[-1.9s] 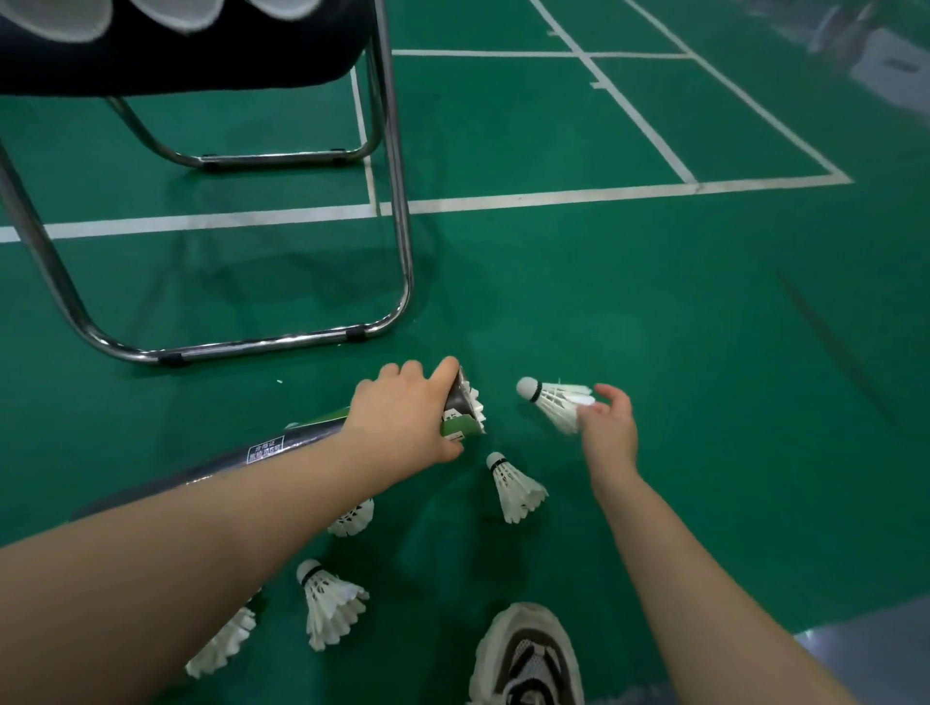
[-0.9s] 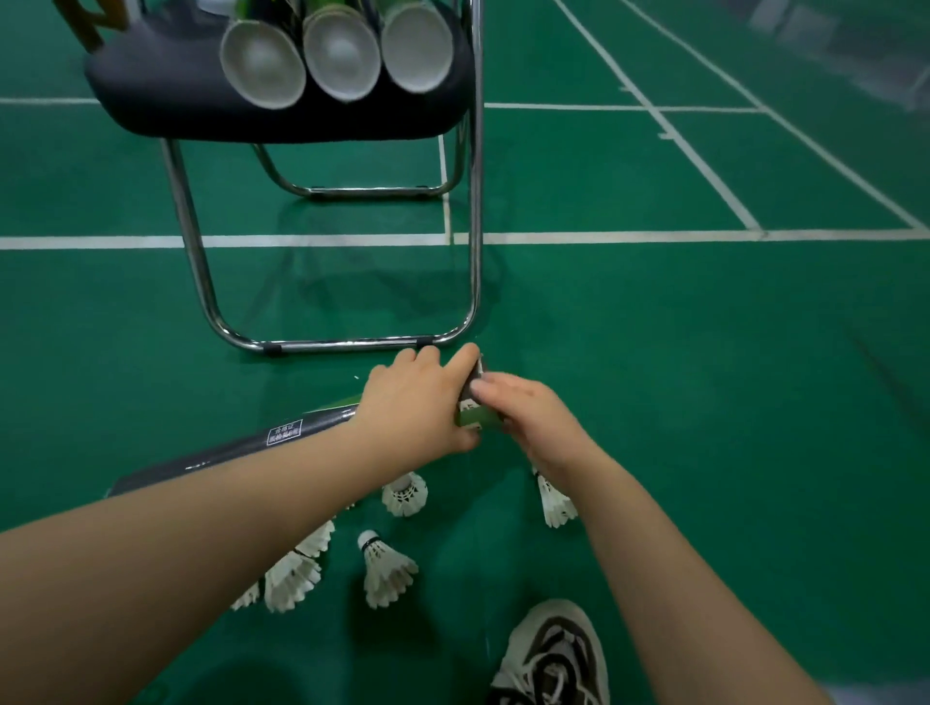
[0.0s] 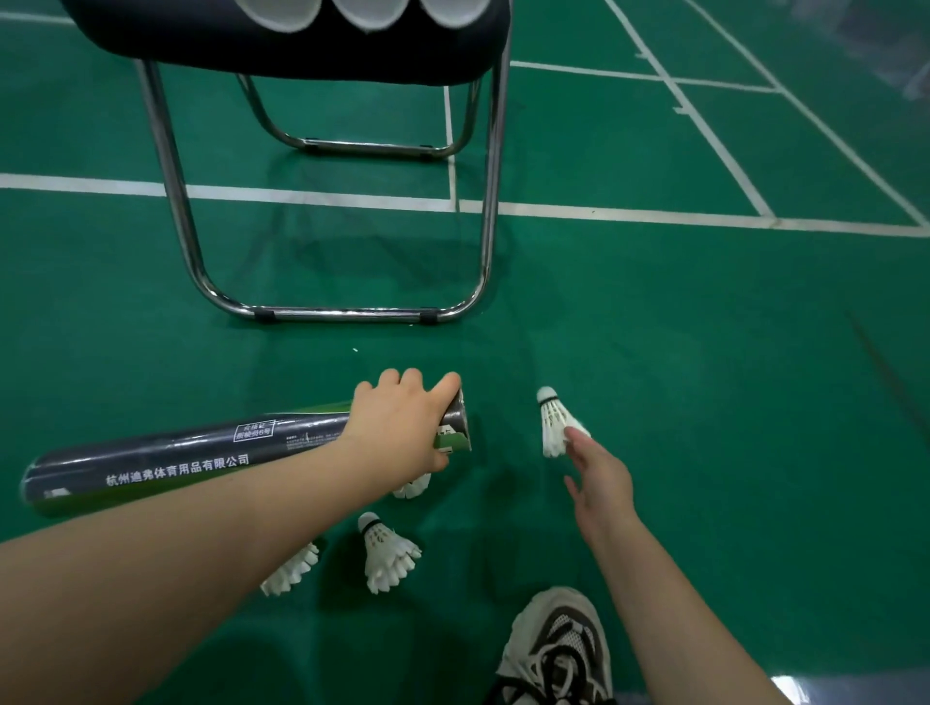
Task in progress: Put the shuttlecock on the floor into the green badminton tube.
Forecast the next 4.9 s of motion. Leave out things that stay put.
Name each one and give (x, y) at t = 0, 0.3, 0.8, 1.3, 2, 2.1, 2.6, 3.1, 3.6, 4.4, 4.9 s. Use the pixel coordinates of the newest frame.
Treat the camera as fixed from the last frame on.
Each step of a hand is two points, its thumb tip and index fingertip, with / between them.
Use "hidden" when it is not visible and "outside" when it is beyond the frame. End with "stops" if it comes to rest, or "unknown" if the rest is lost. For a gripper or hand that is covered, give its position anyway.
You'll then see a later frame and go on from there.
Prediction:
green badminton tube: (247, 454) (184, 458) (304, 365) (257, 346) (197, 420) (202, 420) (172, 445) (142, 444) (109, 451) (97, 451) (80, 471)
white feather shuttlecock: (557, 422) (455, 425) hidden hidden hidden hidden hidden hidden hidden hidden hidden
white feather shuttlecock: hidden hidden (387, 409) (387, 409) (363, 383) (358, 375) hidden hidden hidden hidden hidden
white feather shuttlecock: (339, 461) (339, 461) (339, 461) (339, 461) (339, 461) (339, 461) (339, 461) (339, 461) (340, 459) (287, 318) (274, 317)
left hand: (451, 443)/(450, 370) (410, 441)/(402, 366) (320, 397)/(311, 323) (267, 372)/(245, 320) (287, 385)/(269, 331) (290, 390)/(273, 335) (305, 384)/(285, 331) (262, 382)/(244, 332) (216, 403)/(199, 338) (211, 400)/(192, 342) (228, 377)/(198, 329)
right hand: (565, 440)/(559, 429) (495, 417)/(470, 419) (279, 390)/(230, 357) (374, 358)/(373, 362) (384, 360)/(364, 369) (381, 348)/(363, 359) (279, 306)/(279, 323) (177, 344)/(194, 354) (316, 441)/(327, 412) (271, 324)/(262, 325) (237, 315)/(252, 307)

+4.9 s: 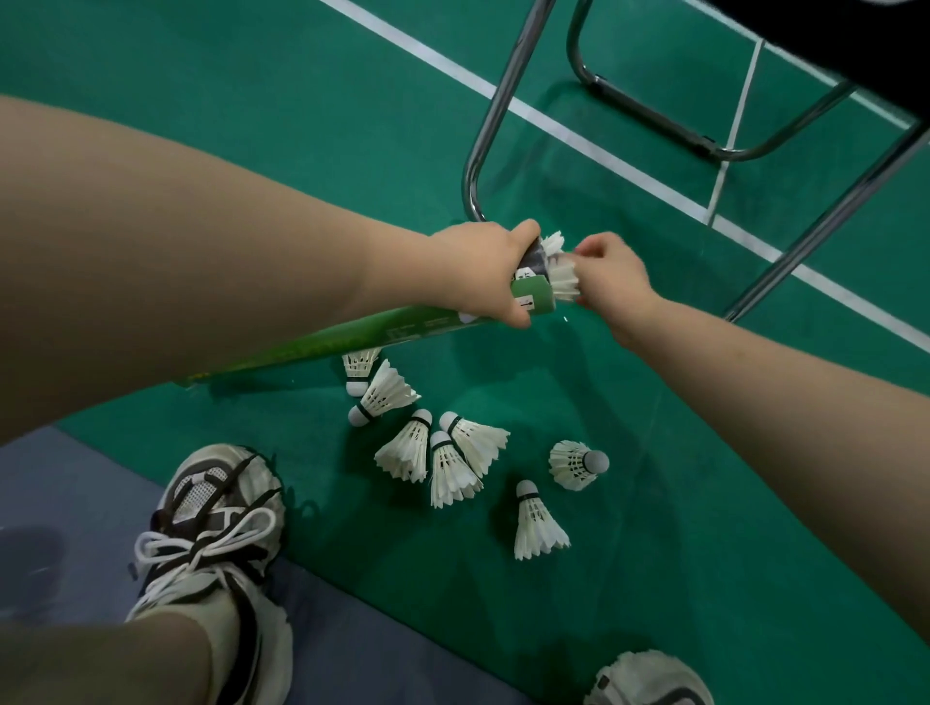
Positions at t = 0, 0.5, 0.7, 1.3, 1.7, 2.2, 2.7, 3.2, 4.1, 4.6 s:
green badminton tube: (371, 331) (374, 317) (364, 320) (366, 313) (395, 322) (361, 346) (350, 326) (364, 318) (376, 324) (390, 343)
white feather shuttlecock: (577, 464) (577, 464) (577, 464) (573, 463) (586, 318) (580, 236) (535, 244) hidden hidden hidden
white feather shuttlecock: (536, 522) (536, 522) (536, 522) (536, 522) (536, 522) (536, 522) (536, 522) (536, 522) (536, 522) (538, 486)
left hand: (524, 316)/(517, 255) (504, 314)/(503, 257) (487, 321)/(493, 271) (482, 313)/(482, 249) (516, 329)/(517, 266) (536, 319)/(521, 265) (520, 298)/(504, 243) (523, 295)/(510, 237) (514, 336)/(515, 275) (529, 372)/(535, 312)
right hand: (552, 258)/(567, 257) (489, 236)/(464, 263) (473, 239)/(445, 258) (584, 474)/(593, 448) (590, 333)/(589, 312) (552, 260)/(582, 234) (562, 228)/(521, 263) (548, 235)/(542, 256) (557, 356)/(558, 375) (529, 503)/(547, 486)

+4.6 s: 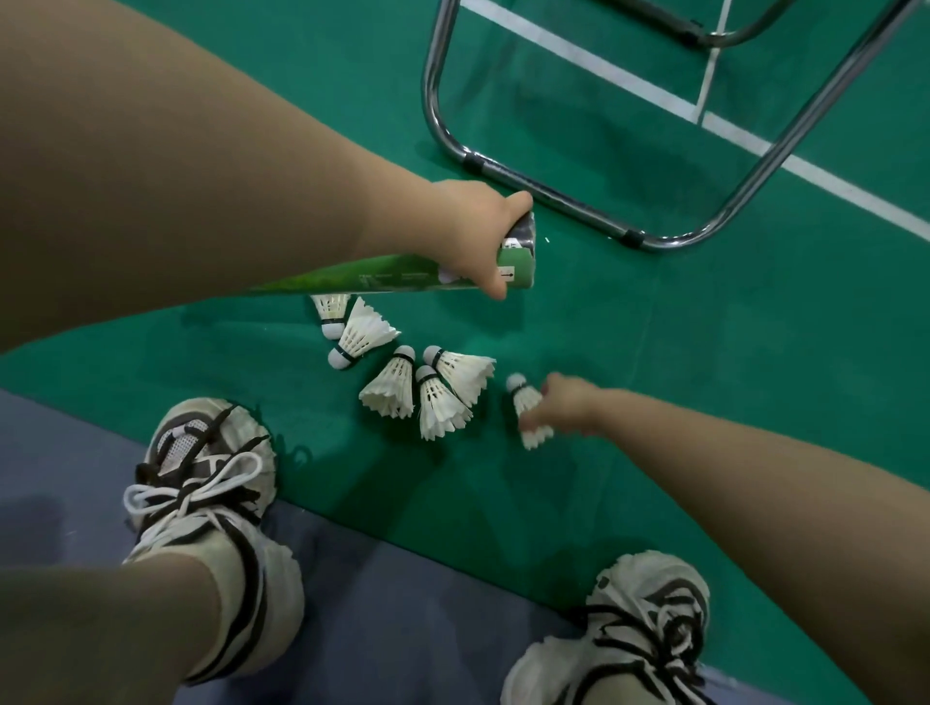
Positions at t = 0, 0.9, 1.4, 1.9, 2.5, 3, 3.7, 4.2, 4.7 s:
green badminton tube: (356, 275) (304, 256) (267, 253) (218, 277) (213, 278) (213, 288) (217, 286) (227, 287) (217, 288)
white feather shuttlecock: (529, 410) (504, 194) hidden hidden hidden hidden hidden hidden hidden
white feather shuttlecock: (462, 372) (462, 372) (462, 372) (454, 370) (473, 200) (435, 197) hidden hidden hidden
left hand: (506, 290)/(508, 226) (483, 247)/(473, 176) (450, 242)/(440, 185) (408, 254)/(399, 185) (410, 253)/(400, 184) (423, 252)/(407, 184) (423, 245)/(413, 191) (414, 266)/(403, 203) (406, 267)/(391, 203)
right hand: (520, 427)/(539, 410) (531, 162)/(499, 205) (415, 172)/(405, 184) (454, 373)/(486, 337) (482, 186)/(500, 162) (439, 174)/(415, 202) (417, 158)/(396, 187) (420, 426)/(470, 395) (439, 388)/(478, 396)

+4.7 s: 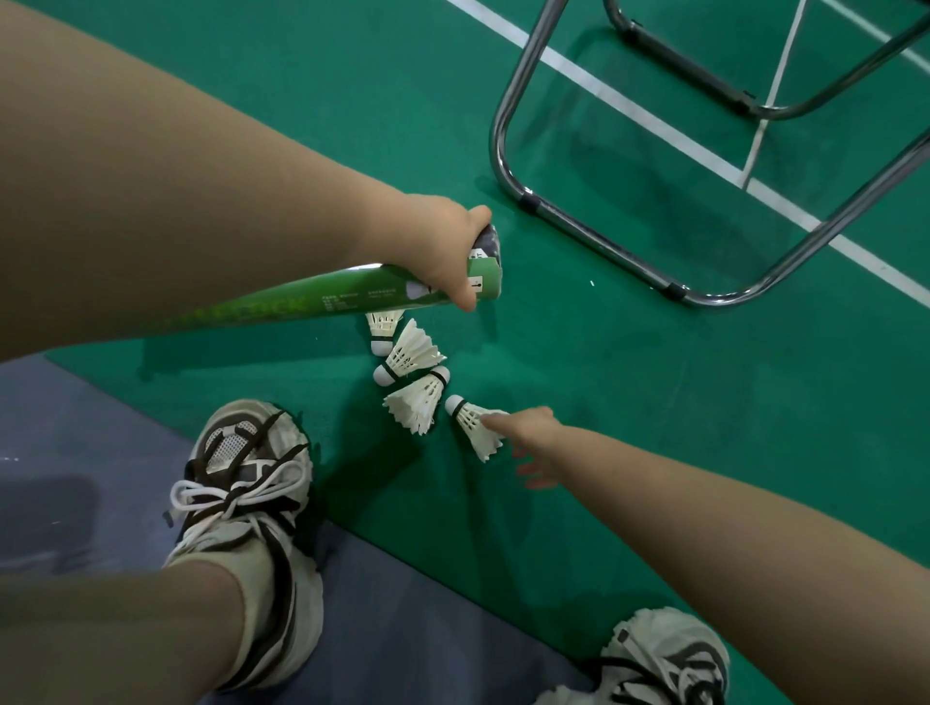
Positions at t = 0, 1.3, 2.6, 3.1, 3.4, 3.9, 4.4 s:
green badminton tube: (298, 301) (322, 299) (279, 321) (279, 305) (297, 309) (247, 320) (157, 334)
white feather shuttlecock: (418, 401) (418, 401) (519, 261) (504, 255) hidden hidden hidden
left hand: (477, 302)/(470, 240) (491, 320)/(487, 260) (494, 305)/(483, 242) (485, 297)/(480, 226) (497, 319)/(484, 272) (432, 313)/(422, 256) (383, 299)/(362, 244)
right hand: (481, 419)/(514, 430) (482, 303)/(462, 281) (512, 198)/(503, 222) (491, 200)/(464, 248) (480, 226)/(456, 256) (461, 283)/(494, 268) (410, 316)/(424, 329)

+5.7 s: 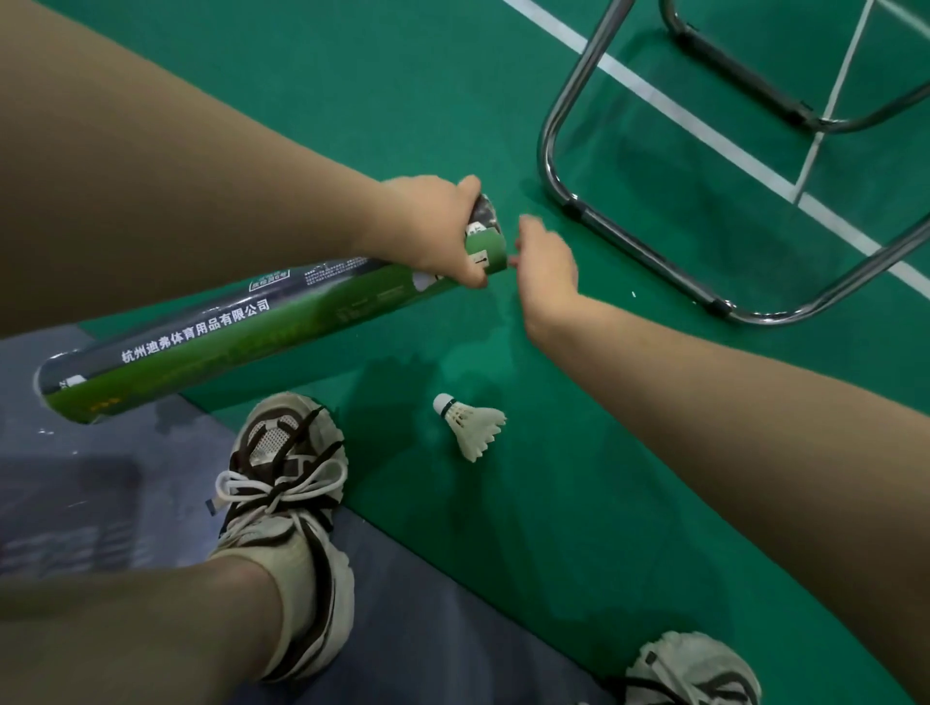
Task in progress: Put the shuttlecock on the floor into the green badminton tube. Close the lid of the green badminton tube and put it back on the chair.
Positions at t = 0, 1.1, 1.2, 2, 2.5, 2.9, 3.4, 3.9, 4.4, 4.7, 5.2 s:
green badminton tube: (273, 313) (275, 322) (272, 321) (479, 308) (604, 316) (723, 191) (680, 167) (681, 147) (731, 79) (706, 65) (702, 32)
white feather shuttlecock: (471, 424) (457, 399) (470, 391) (774, 265) hidden hidden hidden hidden hidden hidden hidden
left hand: (484, 273)/(460, 219) (472, 315)/(463, 256) (473, 313)/(464, 253) (681, 324)/(679, 250) (838, 292)/(822, 193) (917, 75)/outside (836, 36)/outside (812, 8)/outside outside outside outside
right hand: (522, 224)/(504, 251) (465, 390)/(470, 394) (487, 378)/(480, 386) (672, 301)/(666, 295) (802, 256)/(787, 266) outside/(920, 10) outside outside outside outside outside

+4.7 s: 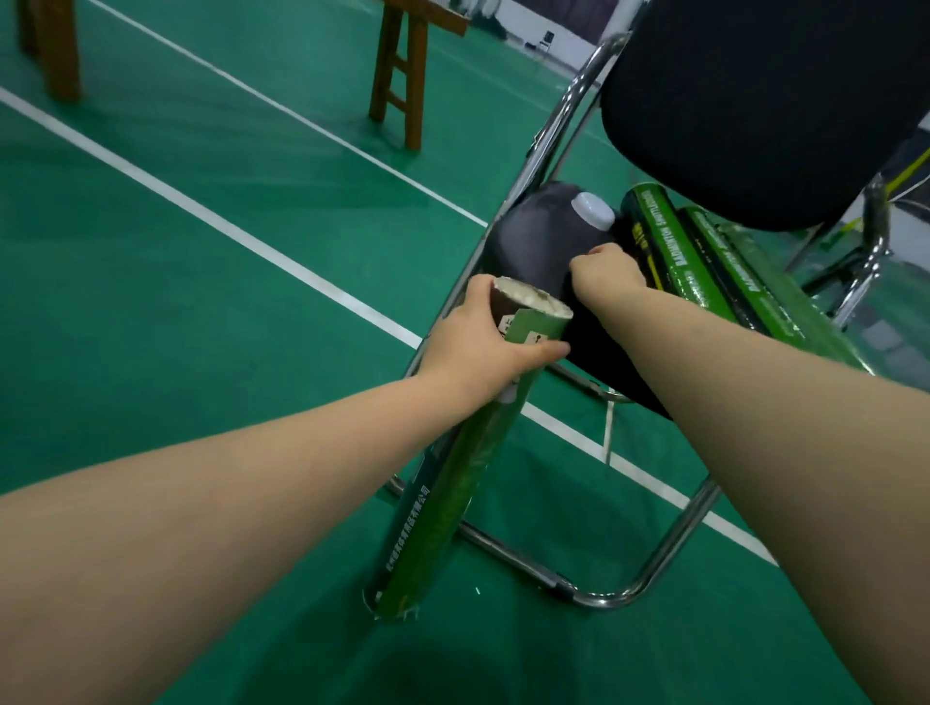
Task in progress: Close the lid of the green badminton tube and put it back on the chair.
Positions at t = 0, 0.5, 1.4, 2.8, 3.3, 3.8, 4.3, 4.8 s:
green badminton tube: (458, 458) (454, 428) (457, 421) (555, 648) outside outside outside outside
white plastic tube lid: (593, 209) (593, 209) (583, 218) (646, 453) (664, 603) (685, 690) (687, 697) (703, 695)
left hand: (568, 339)/(509, 292) (555, 345)/(511, 296) (557, 345)/(516, 299) (671, 523)/(658, 434) (681, 651)/(651, 516) outside/(656, 543) outside/(670, 549) outside/(661, 532)
right hand: (579, 266)/(586, 260) (587, 235)/(608, 215) (568, 209)/(602, 203) (670, 451)/(629, 401) (619, 610)/(578, 510) (641, 695)/(603, 556) outside/(613, 552) outside/(636, 543)

